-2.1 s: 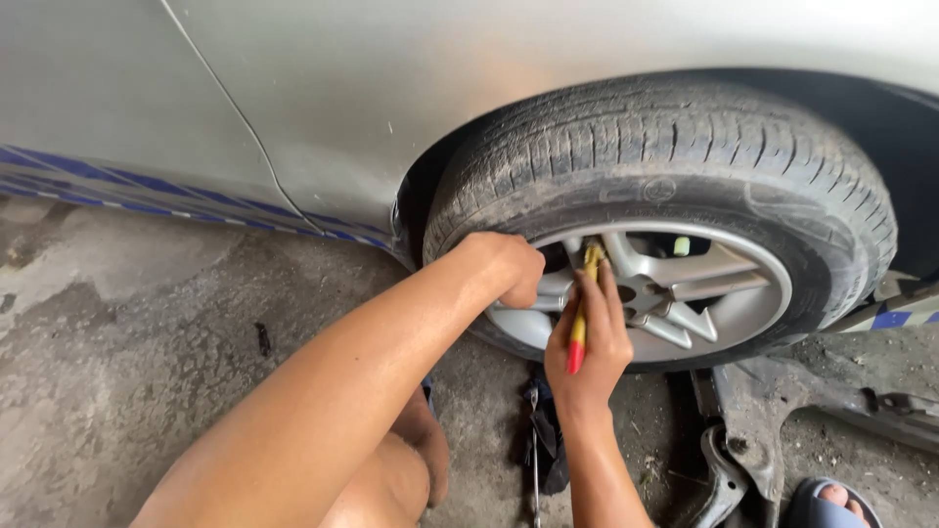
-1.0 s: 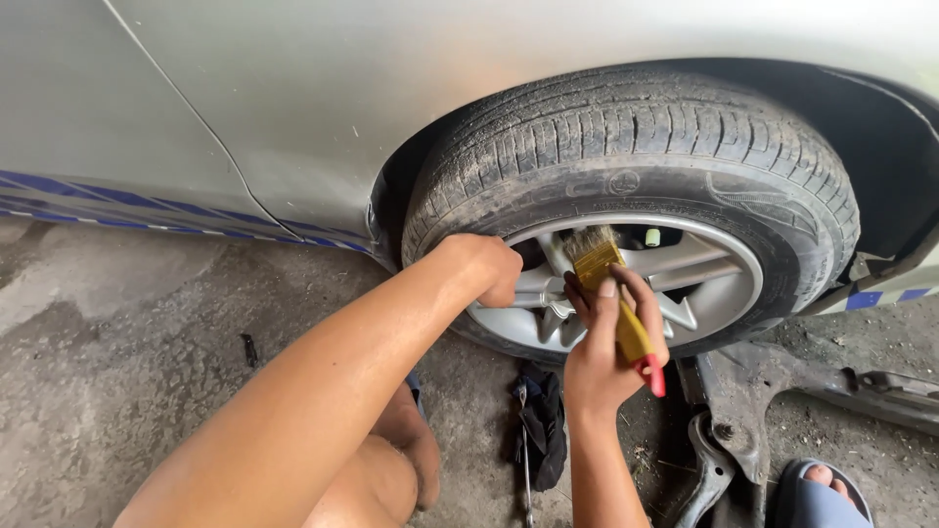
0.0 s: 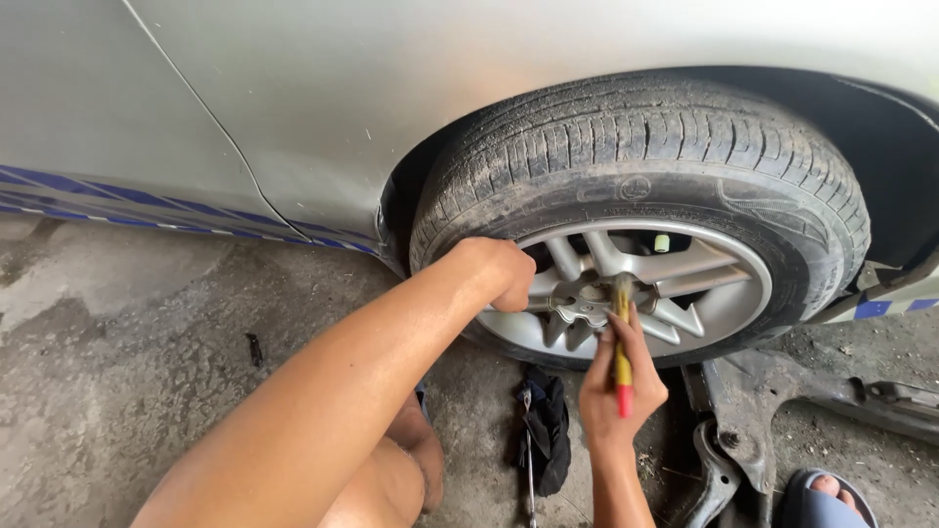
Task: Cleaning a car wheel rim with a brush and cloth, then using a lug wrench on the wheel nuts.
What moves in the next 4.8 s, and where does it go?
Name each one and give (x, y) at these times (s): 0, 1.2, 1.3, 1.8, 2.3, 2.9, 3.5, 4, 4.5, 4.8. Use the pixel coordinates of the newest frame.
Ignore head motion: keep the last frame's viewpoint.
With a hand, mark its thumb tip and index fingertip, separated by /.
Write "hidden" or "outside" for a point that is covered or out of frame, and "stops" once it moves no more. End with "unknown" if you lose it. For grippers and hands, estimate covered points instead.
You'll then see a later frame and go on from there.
yellow paintbrush with red tip: (622, 345) (616, 349) (640, 350) (619, 350) (612, 337) (609, 345) (544, 382) stops
black cloth: (546, 431) (546, 431) (546, 431) (546, 431) (546, 431) (546, 431) (544, 441) (562, 427) (651, 304) (617, 273)
left hand: (505, 290)/(496, 303) (512, 291)/(496, 302) (509, 291)/(497, 304) (510, 290)/(497, 301) (511, 289)/(498, 299) (514, 293)/(498, 307) (505, 291)/(501, 307) (504, 297)/(501, 312) (512, 299)/(519, 304) (566, 294)/(549, 256)
right hand: (607, 329)/(612, 315) (603, 329)/(595, 315) (630, 341)/(627, 320) (610, 336)/(604, 321) (601, 321)/(599, 302) (600, 331)/(599, 309) (541, 396)/(578, 399) (573, 391)/(570, 404) (666, 312)/(689, 289) (614, 306)/(643, 250)

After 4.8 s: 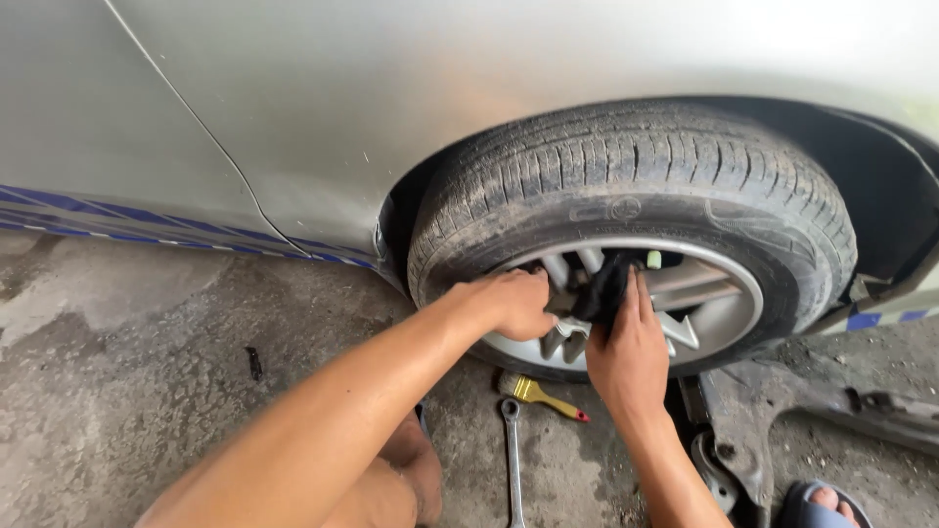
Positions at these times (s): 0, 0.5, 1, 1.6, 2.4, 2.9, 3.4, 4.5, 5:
black cloth: (605, 290) (591, 292) (597, 292) (585, 274) (626, 278) (575, 304) (624, 286) (656, 283) (677, 319)
left hand: (555, 311)/(539, 273) (573, 293)/(554, 294) (579, 279)/(554, 274) (551, 281)/(543, 288) (551, 307)/(544, 300) (534, 321)/(538, 293) (570, 294)/(542, 288) (566, 274)/(550, 299) (568, 274)/(548, 297)
right hand: (603, 322)/(631, 267) (613, 314)/(615, 251) (592, 295)/(618, 230) (600, 272)/(585, 268) (664, 241)/(641, 247) (589, 300)/(609, 266) (625, 325)/(625, 287) (659, 285)/(676, 247) (710, 306)/(735, 288)

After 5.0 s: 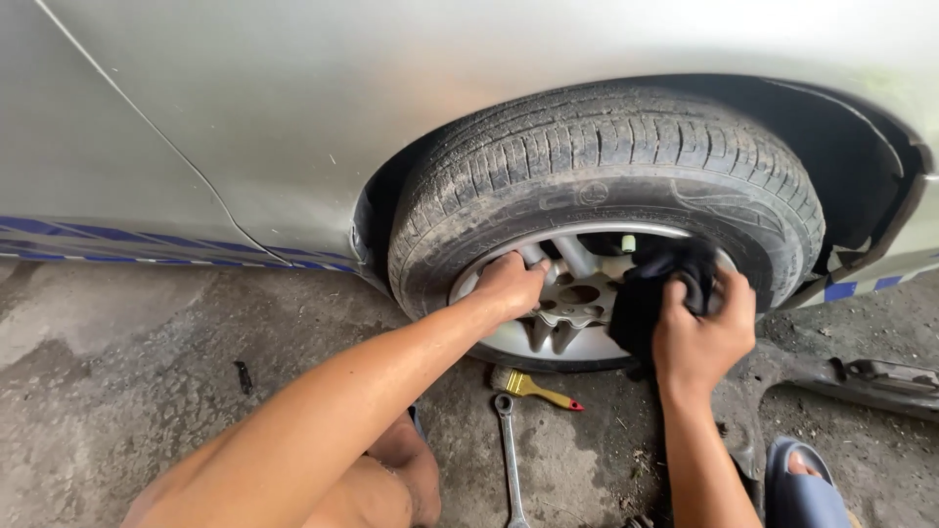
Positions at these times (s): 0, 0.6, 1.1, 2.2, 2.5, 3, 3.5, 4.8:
black cloth: (653, 298) (568, 296) (567, 284) (667, 309) (629, 322) (641, 317) (639, 316) (659, 329)
left hand: (545, 261)/(529, 287) (552, 268)/(529, 275) (545, 277)/(524, 268) (544, 263)/(529, 286) (547, 265)/(529, 287) (545, 261)/(529, 287) (550, 263)/(529, 292) (552, 267)/(530, 298)
right hand: (685, 283)/(708, 264) (591, 238)/(581, 243) (584, 243)/(592, 240) (684, 295)/(692, 274) (659, 289)/(659, 288) (686, 284)/(672, 289) (652, 307)/(656, 287) (680, 298)/(680, 300)

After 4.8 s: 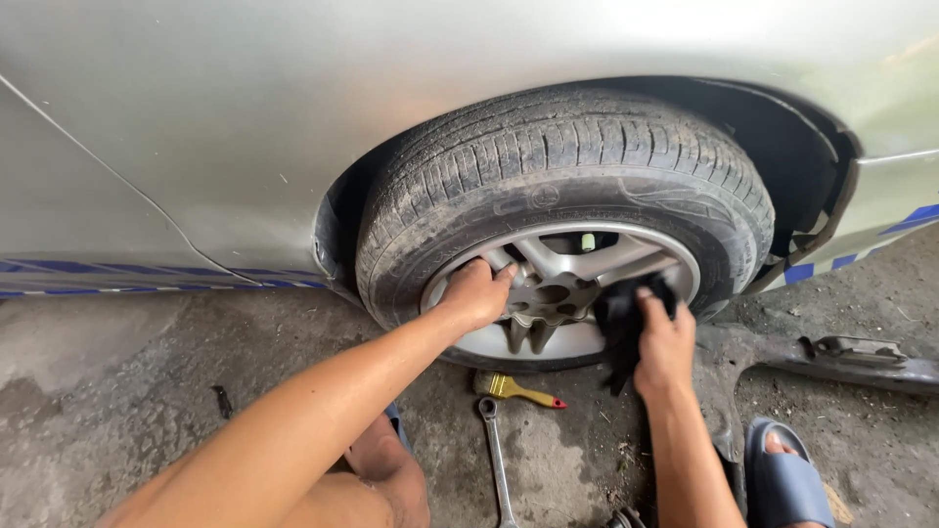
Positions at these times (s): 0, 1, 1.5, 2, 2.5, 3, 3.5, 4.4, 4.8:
black cloth: (624, 323) (599, 335) (662, 300) (661, 306) (660, 308) (613, 345) (588, 348) (633, 338) (625, 338)
right hand: (642, 291)/(642, 293) (611, 300)/(607, 307) (667, 303)/(686, 268) (666, 307)/(684, 278) (667, 316)/(684, 287) (615, 338)/(625, 314) (603, 323)/(609, 292) (629, 367)/(640, 336) (615, 341)/(624, 320)

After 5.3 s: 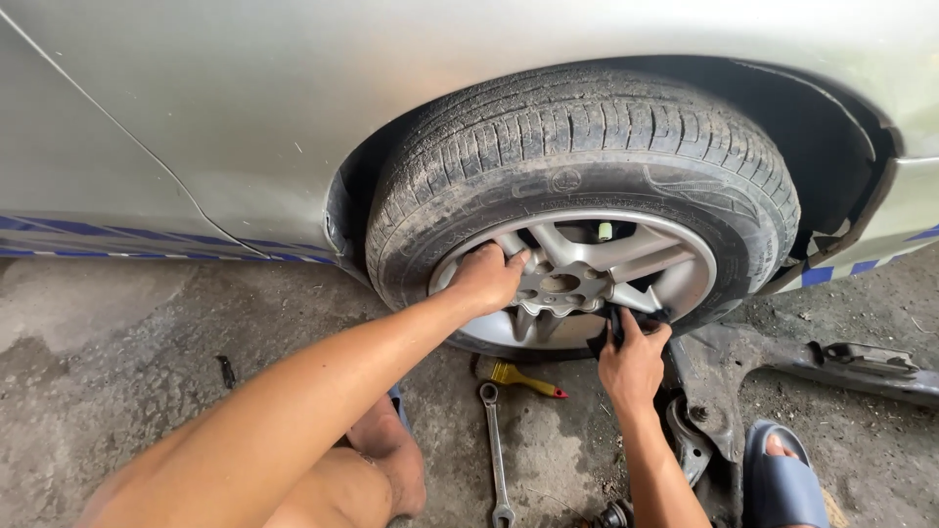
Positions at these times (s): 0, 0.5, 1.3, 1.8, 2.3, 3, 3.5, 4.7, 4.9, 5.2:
black cloth: (616, 330) (583, 347) (580, 347) (579, 354) (605, 353) (587, 357) (598, 358) (573, 341) (574, 339) (566, 330)
right hand: (609, 326)/(619, 311) (596, 332)/(601, 302) (593, 345)/(593, 306) (598, 337)/(611, 309) (617, 335)/(631, 313) (615, 321)/(606, 323) (628, 328)/(627, 336) (561, 376)/(556, 341) (567, 371)/(568, 337) (559, 353)/(563, 321)

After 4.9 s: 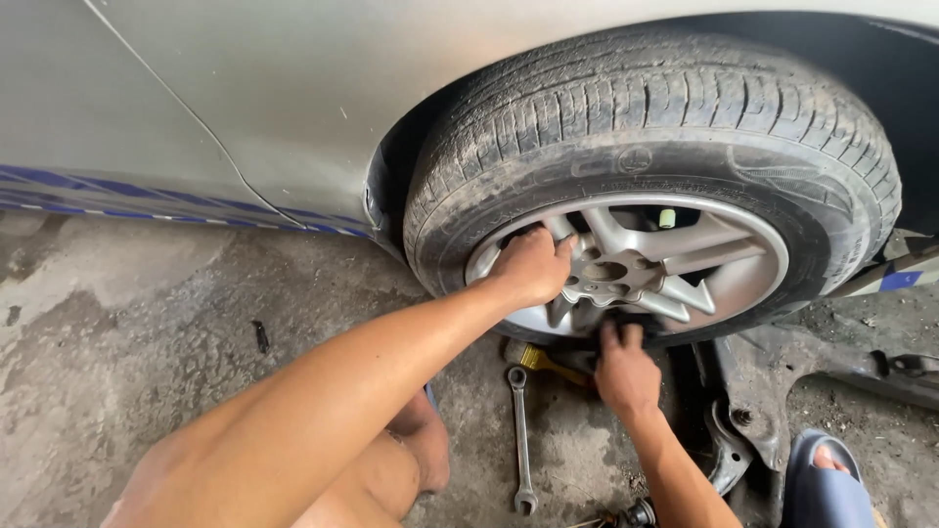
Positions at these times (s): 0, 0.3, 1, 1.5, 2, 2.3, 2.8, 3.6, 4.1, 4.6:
black cloth: (613, 330) (605, 320) (582, 354) (558, 360) (565, 361) (562, 362) (569, 341) (579, 353) (573, 349) (535, 357)
right hand: (604, 363)/(607, 328) (596, 344)/(603, 311) (575, 372)/(572, 335) (561, 338)/(582, 320) (571, 345)/(581, 310) (564, 354)/(572, 332) (571, 350)/(582, 331) (585, 373)/(596, 344) (579, 353)/(595, 330) (555, 331)/(569, 332)

